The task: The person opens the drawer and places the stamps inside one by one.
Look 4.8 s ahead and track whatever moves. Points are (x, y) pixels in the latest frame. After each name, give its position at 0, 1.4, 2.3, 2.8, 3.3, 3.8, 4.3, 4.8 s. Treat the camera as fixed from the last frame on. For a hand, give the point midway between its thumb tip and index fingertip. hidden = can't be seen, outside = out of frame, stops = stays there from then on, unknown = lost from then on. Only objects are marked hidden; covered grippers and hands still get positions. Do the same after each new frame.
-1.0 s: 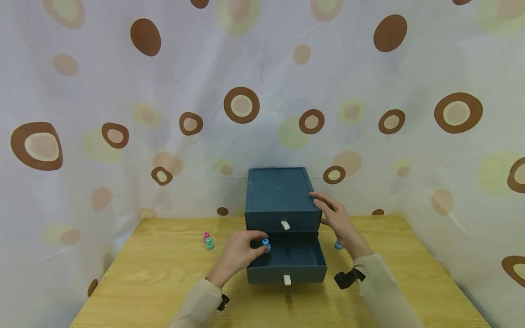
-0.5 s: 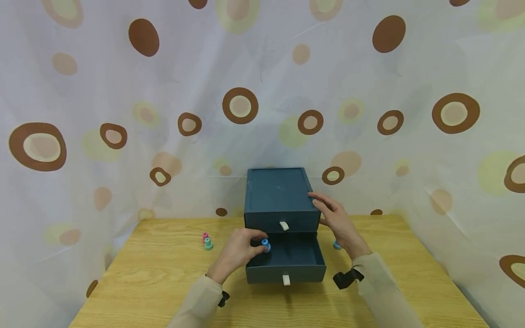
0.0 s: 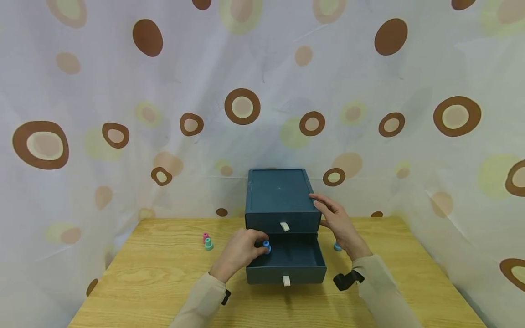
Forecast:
blue stamp: (267, 247) (253, 267) stops
left hand: (275, 242) (261, 233) (237, 232) (227, 233) (218, 231) (213, 232) (217, 235) (219, 236)

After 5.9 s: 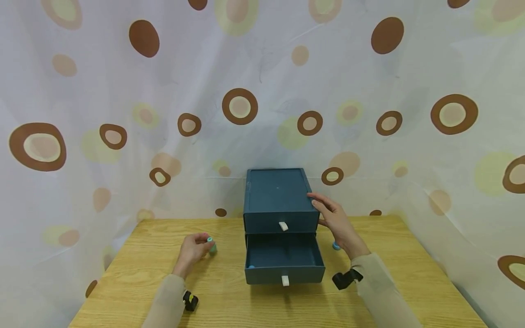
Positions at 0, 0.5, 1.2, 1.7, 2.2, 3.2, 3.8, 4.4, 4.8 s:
teal stamp: (212, 244) (213, 237) (220, 233) (226, 231) (231, 229) (250, 234) (265, 241) (274, 244) (280, 245)
left hand: (220, 236) (224, 232) (231, 227) (237, 225) (242, 224) (260, 230) (274, 237) (283, 239) (288, 242)

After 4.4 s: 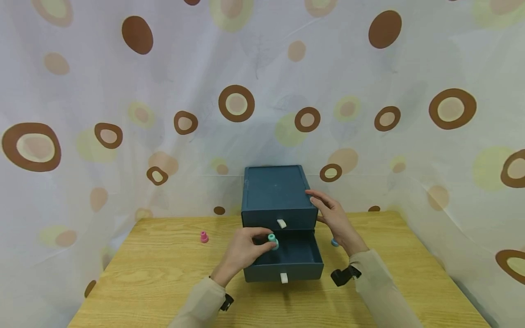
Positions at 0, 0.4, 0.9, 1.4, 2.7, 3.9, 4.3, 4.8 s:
teal stamp: (272, 241) (279, 243) (281, 245) (279, 251) stops
left hand: (282, 237) (287, 240) (290, 242) (287, 238) (254, 229) (227, 232) (220, 232) (214, 230)

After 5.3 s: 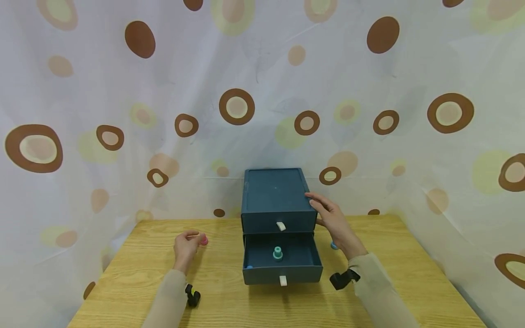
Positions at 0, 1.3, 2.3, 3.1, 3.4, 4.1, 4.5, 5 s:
pink stamp: (204, 240) (205, 240) (215, 233) (226, 227) (229, 227) (237, 229) (249, 234) (258, 242)
left hand: (211, 231) (216, 233) (226, 229) (237, 223) (240, 223) (249, 226) (260, 231) (268, 239)

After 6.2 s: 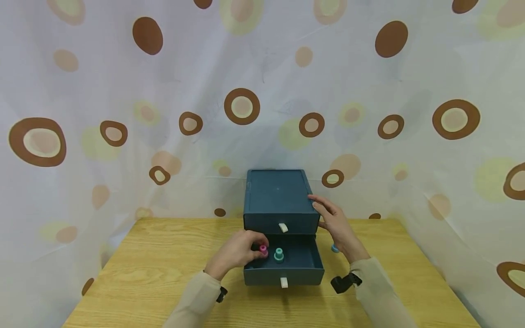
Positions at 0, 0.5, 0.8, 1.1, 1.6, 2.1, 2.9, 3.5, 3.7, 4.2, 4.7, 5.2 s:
middle blue drawer with white tab: (284, 267) (284, 267) (284, 267) (284, 267) (284, 267) (284, 267) (284, 267) (284, 266) (284, 265) (283, 258) (281, 251) (281, 249)
left hand: (273, 248) (272, 246) (270, 245) (270, 243) (274, 240) (280, 251) (292, 271) (294, 279) (294, 278) (293, 270) (292, 258) (292, 253)

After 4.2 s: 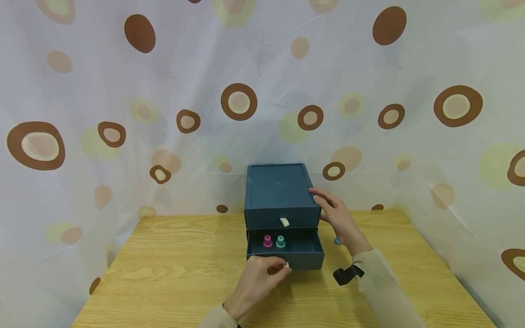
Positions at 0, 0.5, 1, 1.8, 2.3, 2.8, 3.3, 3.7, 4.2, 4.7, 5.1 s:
middle blue drawer with white tab: (285, 253) (283, 246) (283, 244) (283, 240) stops
left hand: (295, 264) (294, 253) (294, 247) (290, 238) (289, 237) (277, 231) (255, 219) (248, 205) (255, 197) stops

